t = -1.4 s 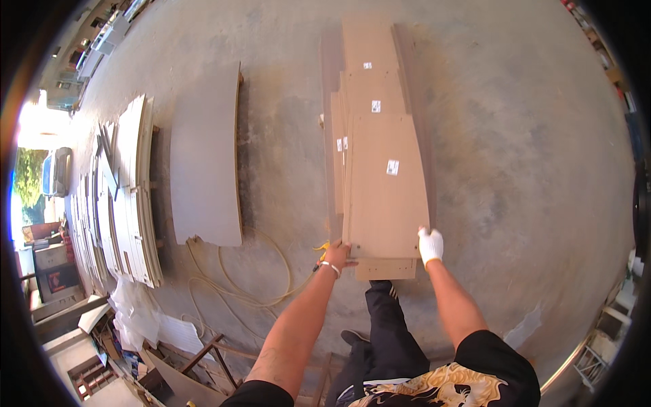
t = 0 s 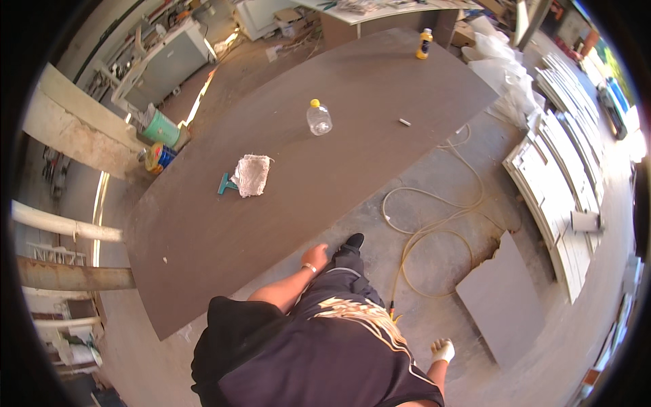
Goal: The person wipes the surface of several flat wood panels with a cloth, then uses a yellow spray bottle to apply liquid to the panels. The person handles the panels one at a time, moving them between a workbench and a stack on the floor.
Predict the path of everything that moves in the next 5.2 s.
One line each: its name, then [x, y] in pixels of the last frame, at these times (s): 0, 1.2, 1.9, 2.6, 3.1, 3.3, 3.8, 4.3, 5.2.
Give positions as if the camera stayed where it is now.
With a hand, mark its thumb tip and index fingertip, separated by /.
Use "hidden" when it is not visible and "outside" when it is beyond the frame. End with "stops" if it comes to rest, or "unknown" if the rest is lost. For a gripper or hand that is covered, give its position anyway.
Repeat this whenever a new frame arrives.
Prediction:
small white stick: [405, 122] [402, 114] [390, 28] [385, 8] [382, 9] [381, 9] hidden hidden hidden
left hand: [322, 250]/[327, 246] [394, 125]/[393, 124] [383, 38]/[386, 40] [380, 13]/[382, 15] [378, 14]/[379, 16] [381, 18]/[376, 19] [387, 69]/[379, 63] [415, 98]/[404, 87] [393, 213]/[394, 227]
right hand: [444, 340]/[446, 336] [506, 197]/[502, 195] [516, 186]/[512, 186] [518, 183]/[514, 181] [517, 173]/[514, 175] [515, 179]/[512, 181] [516, 159]/[513, 160] [485, 143]/[483, 143] [463, 118]/[460, 120]

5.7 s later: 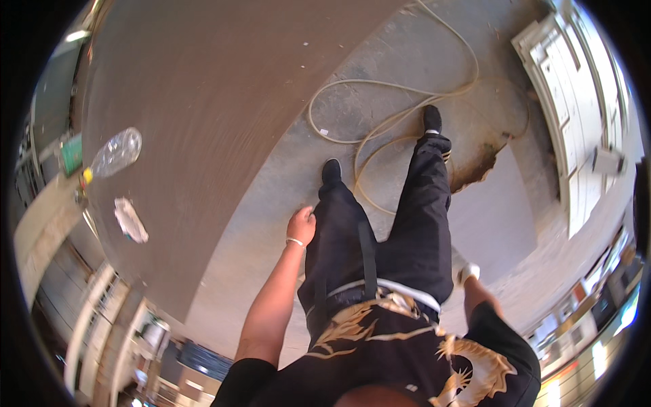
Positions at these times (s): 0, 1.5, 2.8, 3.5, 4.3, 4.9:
yellow air blow gun: hidden [466, 287] [375, 207] [414, 200] [191, 239] [322, 313]
left hand: [310, 215]/[308, 207] [357, 272]/[367, 261] [252, 209]/[239, 198] [309, 261]/[311, 259] [200, 273]/[193, 270] [231, 257]/[229, 246]
right hand: [459, 261]/[458, 264] [451, 294]/[454, 280] [379, 254]/[390, 242] [423, 237]/[425, 231] [187, 268]/[193, 265] [330, 323]/[341, 312]

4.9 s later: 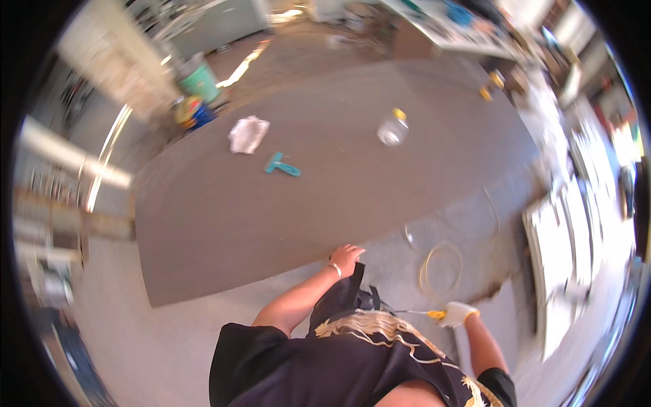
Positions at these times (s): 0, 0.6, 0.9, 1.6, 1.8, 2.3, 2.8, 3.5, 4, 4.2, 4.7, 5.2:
yellow air blow gun: [437, 314] [405, 358] [421, 338] [496, 354] [517, 335] [530, 297] [570, 336] [593, 346] [608, 327] [615, 312] [605, 299] [593, 311]
left hand: [356, 260]/[361, 251] [351, 291]/[352, 289] [361, 291]/[362, 289] [448, 264]/[445, 264] [497, 274]/[489, 280] [525, 259]/[521, 263] [571, 284]/[567, 287] [598, 276]/[596, 279] [605, 268]/[606, 271] [609, 263]/[611, 267] [615, 287]/[617, 294] [610, 304]/[613, 309]
right hand: [439, 326]/[444, 321] [414, 362]/[414, 362] [427, 343]/[426, 344] [494, 364]/[492, 364] [516, 339]/[514, 342] [530, 304]/[527, 306] [569, 332]/[568, 331] [588, 336]/[584, 339] [610, 320]/[602, 326] [616, 310]/[612, 309] [604, 291]/[604, 291] [594, 305]/[594, 310]

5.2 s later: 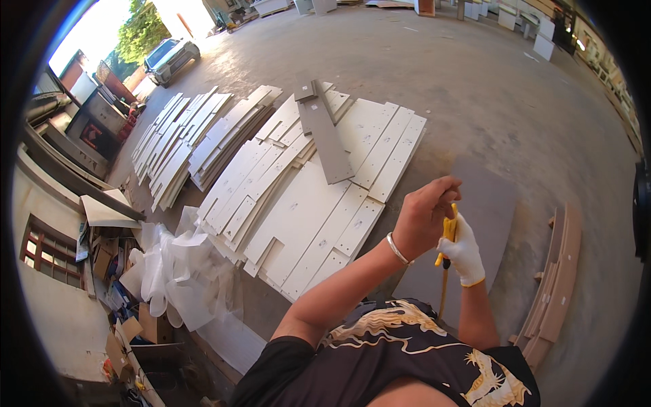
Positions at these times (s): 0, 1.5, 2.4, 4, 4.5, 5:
yellow air blow gun: [450, 228] [522, 199] [409, 234] [499, 102] [542, 139] [572, 173]
right hand: [439, 239]/[441, 214] [497, 223]/[505, 193] [408, 271]/[398, 233] [471, 126]/[478, 107] unknown

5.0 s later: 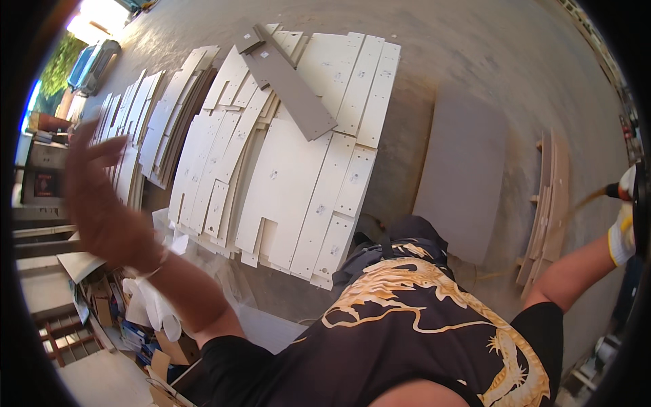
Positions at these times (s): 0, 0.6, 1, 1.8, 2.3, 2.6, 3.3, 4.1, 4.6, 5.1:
yellow air blow gun: [629, 190] [468, 199] [451, 122] [442, 94] [428, 93] [421, 84] [379, 76] [329, 70] [338, 92] [358, 123]
bundle of long gray panels: [289, 89] [289, 89] [289, 89] [289, 89] [270, 82] [272, 87] [309, 118] [334, 138] [349, 167] [349, 200]
bunch of small gray panels: [249, 41] [249, 41] [249, 41] [249, 41] [248, 45] [249, 47] [278, 62] [302, 88] [311, 118] [317, 149]
left hand: [100, 164]/[115, 145] [336, 275]/[334, 275] [337, 169]/[336, 171] [337, 116]/[337, 119] [282, 83]/[285, 89] [286, 87]/[283, 90] [332, 131]/[327, 134] [362, 164]/[357, 166] [378, 194]/[373, 197] [368, 238]/[365, 239]

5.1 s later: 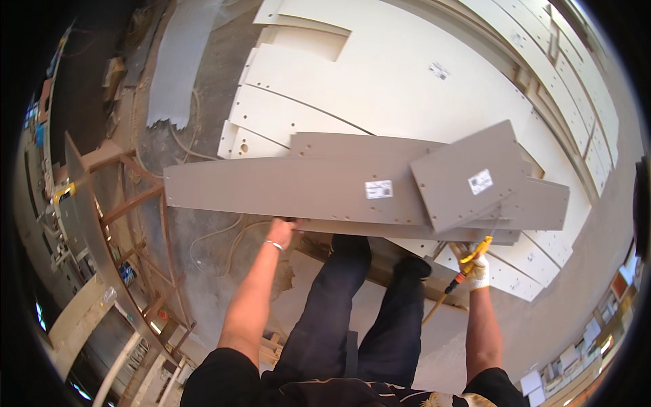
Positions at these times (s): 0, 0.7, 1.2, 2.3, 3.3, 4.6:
yellow air blow gun: [480, 248] [443, 307] [443, 302] [401, 340] [431, 331] [135, 285]
bundle of long gray panels: [366, 190] [401, 168] stops
bunch of small gray panels: [470, 177] [493, 201] [497, 225] [384, 250] [315, 295] hidden
left hand: [301, 217]/[300, 209] [413, 182]/[412, 136] [405, 189]/[399, 139] [353, 204]/[359, 211] [321, 209]/[319, 189] [60, 229]/[61, 206]
right hand: [480, 254]/[474, 244] [429, 316]/[425, 317] [438, 307]/[437, 309] [381, 343]/[378, 345] [410, 338]/[410, 337] [139, 298]/[152, 295]

